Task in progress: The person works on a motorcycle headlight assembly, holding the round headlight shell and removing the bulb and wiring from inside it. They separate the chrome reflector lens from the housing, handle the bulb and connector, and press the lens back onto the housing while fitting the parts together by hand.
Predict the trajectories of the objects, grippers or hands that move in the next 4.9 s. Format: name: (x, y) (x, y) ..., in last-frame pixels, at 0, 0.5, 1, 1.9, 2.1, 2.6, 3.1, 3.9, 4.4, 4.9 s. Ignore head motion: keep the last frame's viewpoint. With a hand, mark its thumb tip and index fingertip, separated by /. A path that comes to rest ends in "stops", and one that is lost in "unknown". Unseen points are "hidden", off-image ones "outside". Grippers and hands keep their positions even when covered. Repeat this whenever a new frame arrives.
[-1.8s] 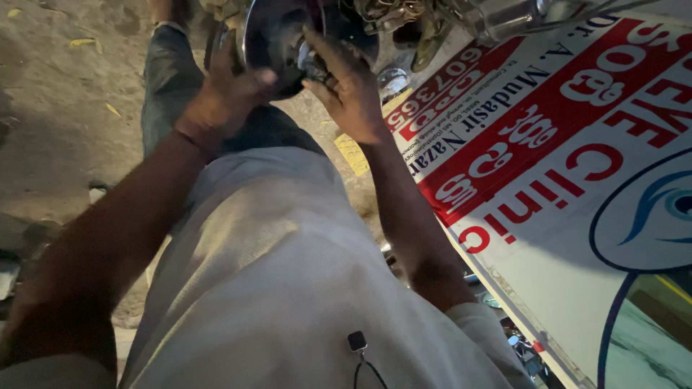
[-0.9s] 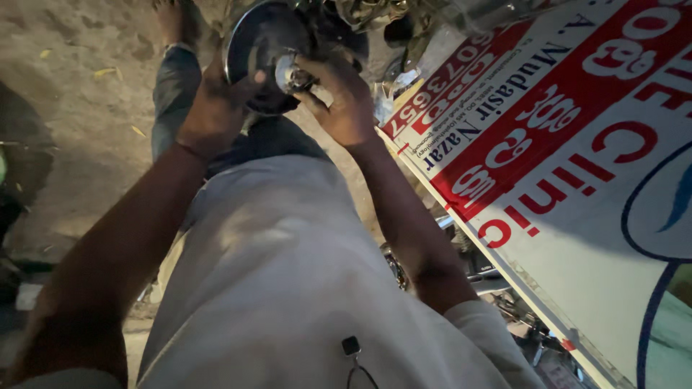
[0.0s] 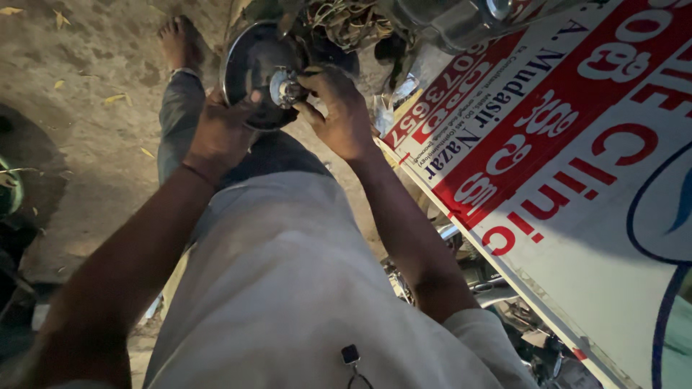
round chrome headlight reflector lens: (265, 75) (267, 71) (267, 68) (261, 67) (260, 65) (269, 73) (276, 82) (280, 76) (284, 84) (298, 99)
headlight bulb with holder and wires: (285, 89) (297, 88) (295, 82) (280, 86) (280, 81) (273, 79) (280, 91) (295, 95) (290, 89) (299, 100)
left hand: (263, 95)/(267, 85) (270, 96)/(264, 70) (267, 89)/(268, 69) (249, 83)/(261, 65) (253, 77)/(258, 58) (236, 67)/(259, 52) (244, 71)/(264, 58) (260, 78)/(265, 64) (255, 70)/(273, 62) (283, 122)/(291, 101)
right hand: (296, 105)/(303, 78) (282, 105)/(307, 77) (281, 99)/(305, 67) (270, 107)/(288, 58) (271, 101)/(291, 54) (265, 115)/(295, 48) (287, 123)/(312, 66) (280, 112)/(302, 71) (290, 124)/(333, 92) (335, 96)/(321, 86)

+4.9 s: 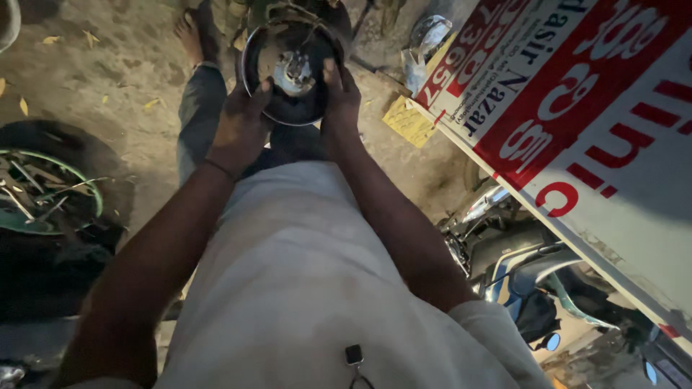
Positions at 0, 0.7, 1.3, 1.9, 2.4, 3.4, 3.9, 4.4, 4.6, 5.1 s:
round chrome headlight reflector lens: (292, 71) (260, 59) (246, 54) (242, 53) (243, 57) (237, 62) (248, 67) stops
headlight bulb with holder and wires: (294, 72) (276, 53) (267, 59) (258, 59) (260, 64) (260, 58) (260, 60) (259, 58) (257, 59) (262, 63)
left hand: (279, 100)/(282, 75) (248, 76)/(252, 55) (230, 57)/(234, 56) (230, 53)/(226, 57) (237, 52)/(215, 56) (228, 65)/(223, 63) (239, 75)/(239, 55) (239, 80)/(241, 57) (246, 85)/(243, 53) (255, 101)/(244, 47)
right hand: (333, 60)/(320, 52) (304, 62)/(321, 38) (264, 80)/(266, 36) (255, 82)/(258, 37) (253, 88)/(259, 31) (258, 83)/(262, 29) (261, 100)/(269, 24) (304, 76)/(311, 59) (297, 72)/(303, 60) (278, 63)/(283, 49)

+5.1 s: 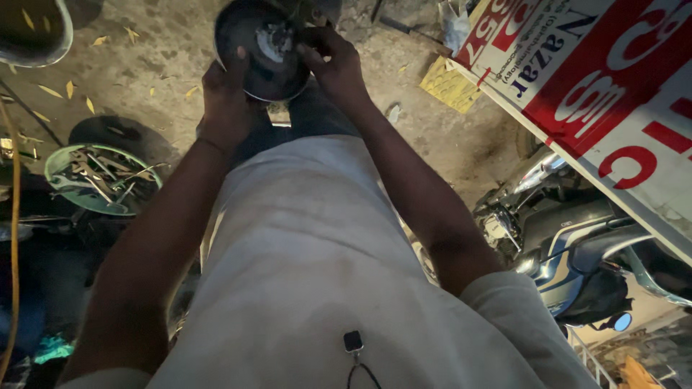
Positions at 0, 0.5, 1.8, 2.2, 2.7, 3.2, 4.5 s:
round chrome headlight reflector lens: (263, 49) (266, 47) (216, 78) (216, 65) (257, 102) (289, 118) (288, 195)
headlight bulb with holder and wires: (275, 41) (280, 39) (286, 30) hidden hidden hidden hidden
left hand: (272, 82)/(251, 26) (269, 76)/(257, 25) (213, 69)/(205, 77) (208, 62)/(203, 46) (256, 90)/(266, 79) (268, 63)/(271, 62) outside
right hand: (290, 39)/(295, 22) (252, 45)/(286, 2) (261, 13)/outside (270, 38)/(302, 11) (293, 116)/(289, 97) (320, 141)/(318, 128) (284, 219)/(290, 218)

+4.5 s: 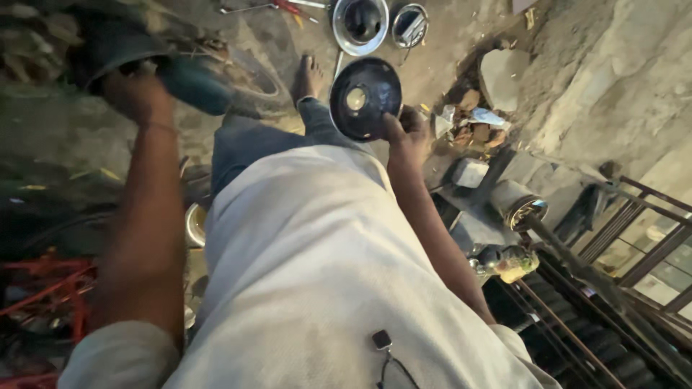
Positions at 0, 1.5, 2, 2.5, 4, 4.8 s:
round chrome headlight reflector lens: (365, 99) hidden outside stops
headlight bulb with holder and wires: hidden hidden (195, 125) (202, 123) (226, 119) (236, 110)
black headlight housing with holes: (117, 52) hidden (151, 74) stops
left hand: (127, 16)/(103, 15) (104, 192)/(72, 187) (170, 118)/(186, 106) (183, 90)/(194, 78) (210, 107)/(209, 101) (221, 105)/(220, 90)
right hand: (386, 114)/(390, 106) (289, 42)/(288, 25) (285, 114)/(288, 102) (205, 126)/(210, 111) (97, 27)/(100, 7) (99, 26)/(111, 18)

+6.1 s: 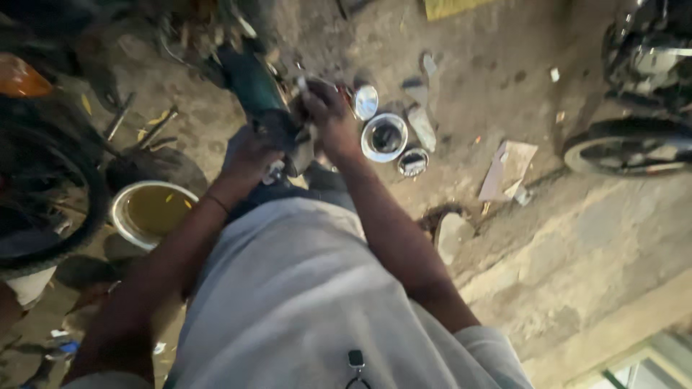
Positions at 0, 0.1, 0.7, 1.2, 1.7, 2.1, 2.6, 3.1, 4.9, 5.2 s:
headlight bulb with holder and wires: (275, 171) (279, 175) (317, 192) (331, 200) (313, 203) (285, 161) (309, 170) (387, 227) (317, 209) (310, 220)
black headlight housing with holes: (279, 130) (295, 142) (337, 152) (393, 175) (391, 190) (381, 219) (390, 228) (421, 272) (388, 176) (388, 176)
glossy black domed headlight shell: (385, 137) (385, 137) (385, 137) (385, 137) (385, 137) (385, 137) (385, 137) (385, 137) hidden (360, 152)
left hand: (282, 159)/(288, 148) (283, 163)/(290, 153) (331, 173)/(333, 178) (346, 184)/(344, 193) (331, 184)/(320, 185) (305, 148)/(297, 160) (324, 156)/(318, 164) (402, 220)/(392, 223) (319, 199)/(318, 205) (311, 217)/(308, 217)
right hand: (303, 95)/(299, 89) (311, 105)/(307, 90) (325, 189)/(353, 155) (380, 194)/(406, 179) (367, 202)/(404, 185) (373, 220)/(393, 221) (386, 236)/(402, 232) (414, 280)/(425, 276) unknown

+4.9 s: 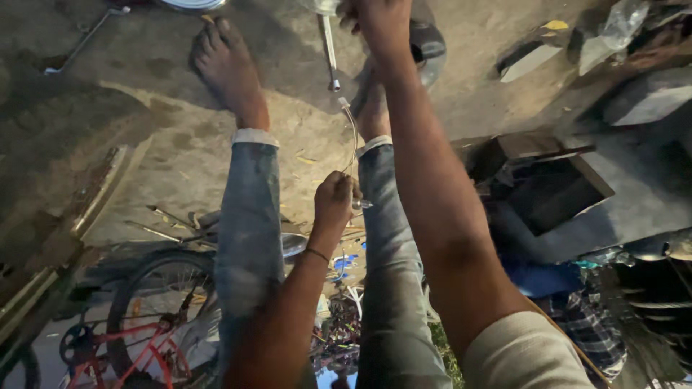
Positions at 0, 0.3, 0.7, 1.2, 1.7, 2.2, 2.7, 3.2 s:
headlight bulb with holder and wires: (356, 201) (367, 203) (364, 214) (363, 210) (359, 206) (351, 196) (359, 192) (359, 180)
glossy black domed headlight shell: hidden (316, 70) (309, 49) hidden hidden hidden hidden hidden
left hand: (349, 177)/(354, 189) (364, 200)/(361, 198) (364, 203)/(362, 198) (359, 184)/(362, 194) (355, 182)/(363, 188) (339, 165)/(361, 171) (344, 165)/(359, 169) (343, 164)/(346, 161)

